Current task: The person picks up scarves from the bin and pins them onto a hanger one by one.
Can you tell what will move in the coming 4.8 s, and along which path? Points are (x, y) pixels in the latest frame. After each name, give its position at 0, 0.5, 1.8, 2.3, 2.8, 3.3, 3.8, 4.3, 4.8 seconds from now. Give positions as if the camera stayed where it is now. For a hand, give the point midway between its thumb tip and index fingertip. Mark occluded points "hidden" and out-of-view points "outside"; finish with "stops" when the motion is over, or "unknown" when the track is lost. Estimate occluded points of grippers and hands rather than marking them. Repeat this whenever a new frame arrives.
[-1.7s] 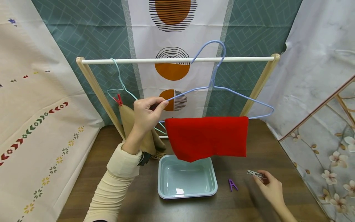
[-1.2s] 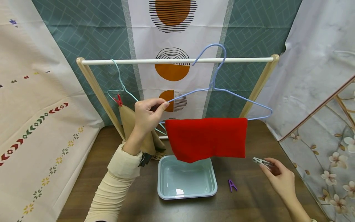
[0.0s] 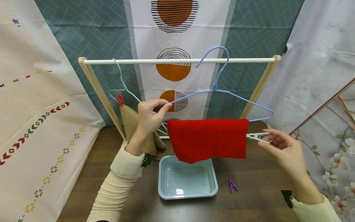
blue wire hanger: (214, 90) (215, 91) (221, 94) (222, 94) (224, 93) (225, 95) (223, 96) (219, 95) (216, 94)
red scarf: (207, 140) (207, 141) (211, 144) (210, 145) (212, 145) (214, 148) (213, 146) (211, 145) (209, 143)
grey clothespin: (257, 136) (238, 132) (192, 125) (179, 123) (181, 122) (182, 120) (182, 120) (179, 120) (177, 119)
left hand: (168, 105) (170, 106) (174, 108) (174, 108) (176, 109) (177, 110) (177, 111) (174, 110) (171, 109)
right hand: (261, 138) (243, 134) (193, 123) (177, 119) (177, 118) (179, 117) (186, 117) (199, 123) (212, 135)

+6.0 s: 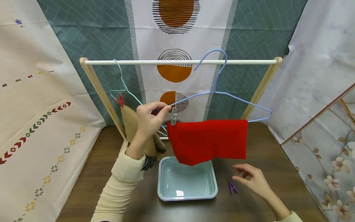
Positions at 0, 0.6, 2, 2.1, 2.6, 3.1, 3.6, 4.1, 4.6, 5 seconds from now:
purple clothespin: (233, 188) (233, 188) (236, 184) (238, 183) (245, 176) (252, 165) (261, 148) (262, 134) (257, 126) (247, 125)
right hand: (232, 174) (235, 184) (239, 188) (240, 187) (246, 177) (254, 165) (264, 148) (265, 134) (261, 124) (251, 121)

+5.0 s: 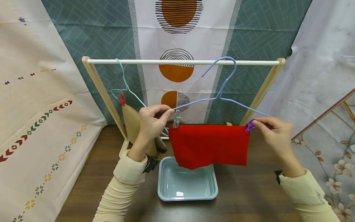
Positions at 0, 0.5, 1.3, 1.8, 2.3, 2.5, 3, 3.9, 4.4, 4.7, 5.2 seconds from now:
blue wire hanger: (218, 98) (218, 99) (220, 102) (220, 105) (223, 108) (225, 109) (225, 109) (237, 104) (238, 101) (237, 100) (233, 99)
red scarf: (209, 146) (209, 147) (210, 150) (210, 152) (212, 155) (211, 157) (212, 158) (221, 153) (223, 150) (223, 149) (221, 147)
grey clothespin: (177, 120) (177, 121) (179, 122) (178, 124) (179, 125) (180, 125) (180, 125) (189, 114) (192, 112) stops
purple clothespin: (251, 126) (247, 128) (249, 132) (250, 136) (252, 142) (252, 144) (254, 146) (265, 145) (265, 143) (265, 142) (261, 139)
left hand: (171, 111) (170, 112) (172, 113) (173, 115) (175, 117) (175, 116) (176, 116) (156, 110) (123, 110) (107, 104) (102, 97)
right hand: (253, 122) (248, 123) (266, 120) (262, 125) (267, 132) (267, 136) (271, 142) (288, 143) (290, 142) (288, 140) (284, 137)

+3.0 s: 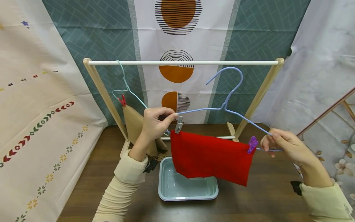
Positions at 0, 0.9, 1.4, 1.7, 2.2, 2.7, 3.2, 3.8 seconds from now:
blue wire hanger: (224, 109) (236, 103) (237, 101) (236, 100) (232, 99) (230, 92) (218, 83) (208, 90)
red scarf: (211, 157) (220, 153) (222, 150) (222, 148) (221, 146) (220, 140) (213, 128) (207, 130)
grey clothespin: (179, 125) (189, 115) (191, 112) (192, 111) (191, 110) (192, 104) (189, 94) (185, 101)
purple clothespin: (252, 145) (263, 144) (264, 142) (263, 141) (260, 139) (258, 133) (245, 122) (233, 123)
left hand: (175, 116) (156, 110) (123, 111) (108, 104) (103, 98) (104, 99) stops
right hand: (270, 141) (287, 143) (288, 141) (287, 140) (283, 137) (280, 131) (263, 119) (247, 120)

